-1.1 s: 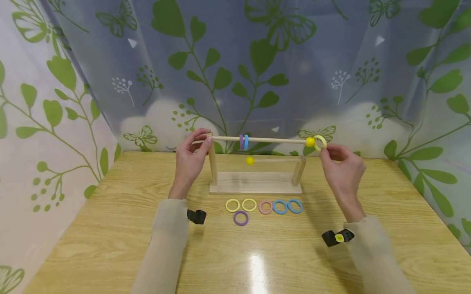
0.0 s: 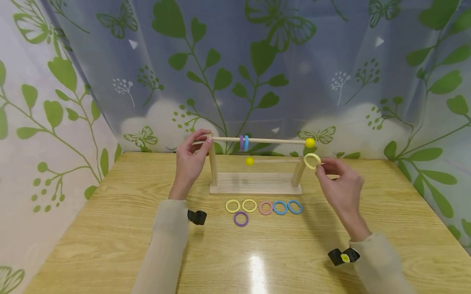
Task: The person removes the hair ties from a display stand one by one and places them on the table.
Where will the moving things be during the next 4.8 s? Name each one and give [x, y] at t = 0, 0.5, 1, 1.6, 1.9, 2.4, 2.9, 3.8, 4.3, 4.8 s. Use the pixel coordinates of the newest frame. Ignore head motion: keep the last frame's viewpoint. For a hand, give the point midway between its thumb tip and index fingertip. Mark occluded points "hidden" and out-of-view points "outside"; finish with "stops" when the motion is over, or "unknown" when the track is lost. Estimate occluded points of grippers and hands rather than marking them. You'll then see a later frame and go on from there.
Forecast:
yellow hair tie: [312, 161] [301, 170] [289, 180] [278, 189] [272, 197] [264, 211] [258, 218] stops
right hand: [315, 163] [307, 170] [295, 178] [283, 187] [277, 194] [270, 205] [264, 211] [264, 203] [260, 185] [256, 167]

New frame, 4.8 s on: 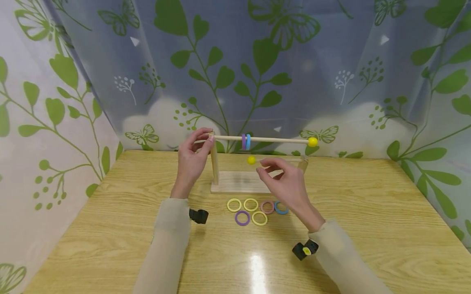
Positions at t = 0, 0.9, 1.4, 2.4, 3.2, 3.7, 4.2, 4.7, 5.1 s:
blue hair tie: [249, 142] [249, 142] [248, 141] [260, 140] [272, 140] [281, 141] [292, 141] [303, 141] [308, 142]
right hand: [258, 166] [248, 150] [246, 147] [263, 144] [275, 141] [284, 142] [295, 142] [305, 143] [311, 144]

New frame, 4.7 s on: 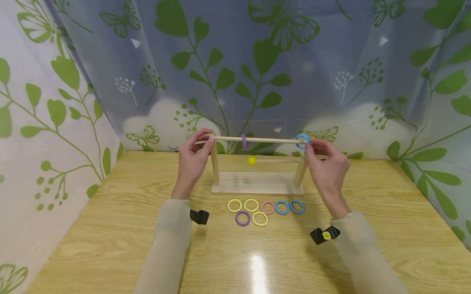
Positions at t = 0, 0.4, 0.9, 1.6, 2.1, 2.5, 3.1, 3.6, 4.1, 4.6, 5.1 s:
blue hair tie: [302, 141] [308, 143] [314, 142] [319, 144] [320, 153] [310, 167] [300, 182] [289, 200] [282, 214] [278, 217] [276, 219]
right hand: [305, 143] [311, 144] [316, 143] [321, 145] [323, 154] [313, 166] [303, 179] [293, 196] [286, 207] [281, 210] [280, 212]

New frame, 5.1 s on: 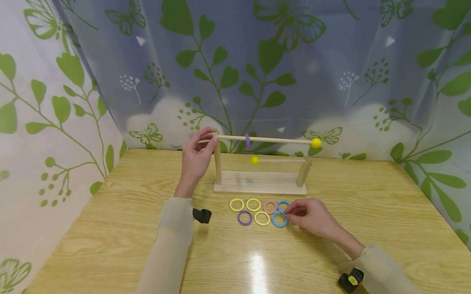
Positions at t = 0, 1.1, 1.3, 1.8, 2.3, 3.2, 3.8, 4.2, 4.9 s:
right hand: [283, 212] [283, 199] [283, 190] [276, 174] [263, 162] [248, 146] [247, 144] [250, 144] [258, 143]

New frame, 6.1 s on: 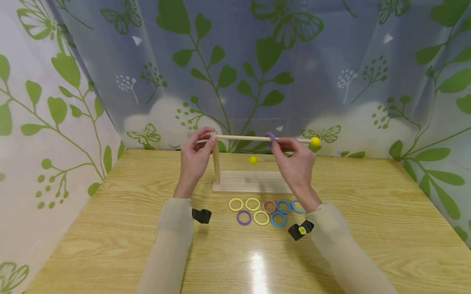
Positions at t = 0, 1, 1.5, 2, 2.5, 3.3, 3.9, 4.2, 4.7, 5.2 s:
purple hair tie: [272, 140] [290, 139] [300, 141] [306, 143] [314, 142] [321, 148] [317, 172] [313, 182] [306, 199] [299, 217]
right hand: [272, 142] [290, 141] [299, 143] [306, 144] [312, 144] [324, 150] [320, 171] [317, 180] [308, 195] [299, 209]

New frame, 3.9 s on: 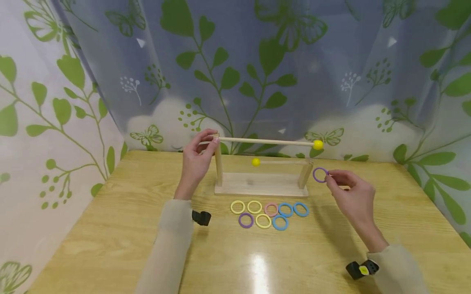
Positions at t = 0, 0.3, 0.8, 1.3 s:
purple hair tie: [320, 175] [316, 185] [308, 202] [301, 220]
right hand: [323, 173] [319, 183] [310, 197] [302, 212]

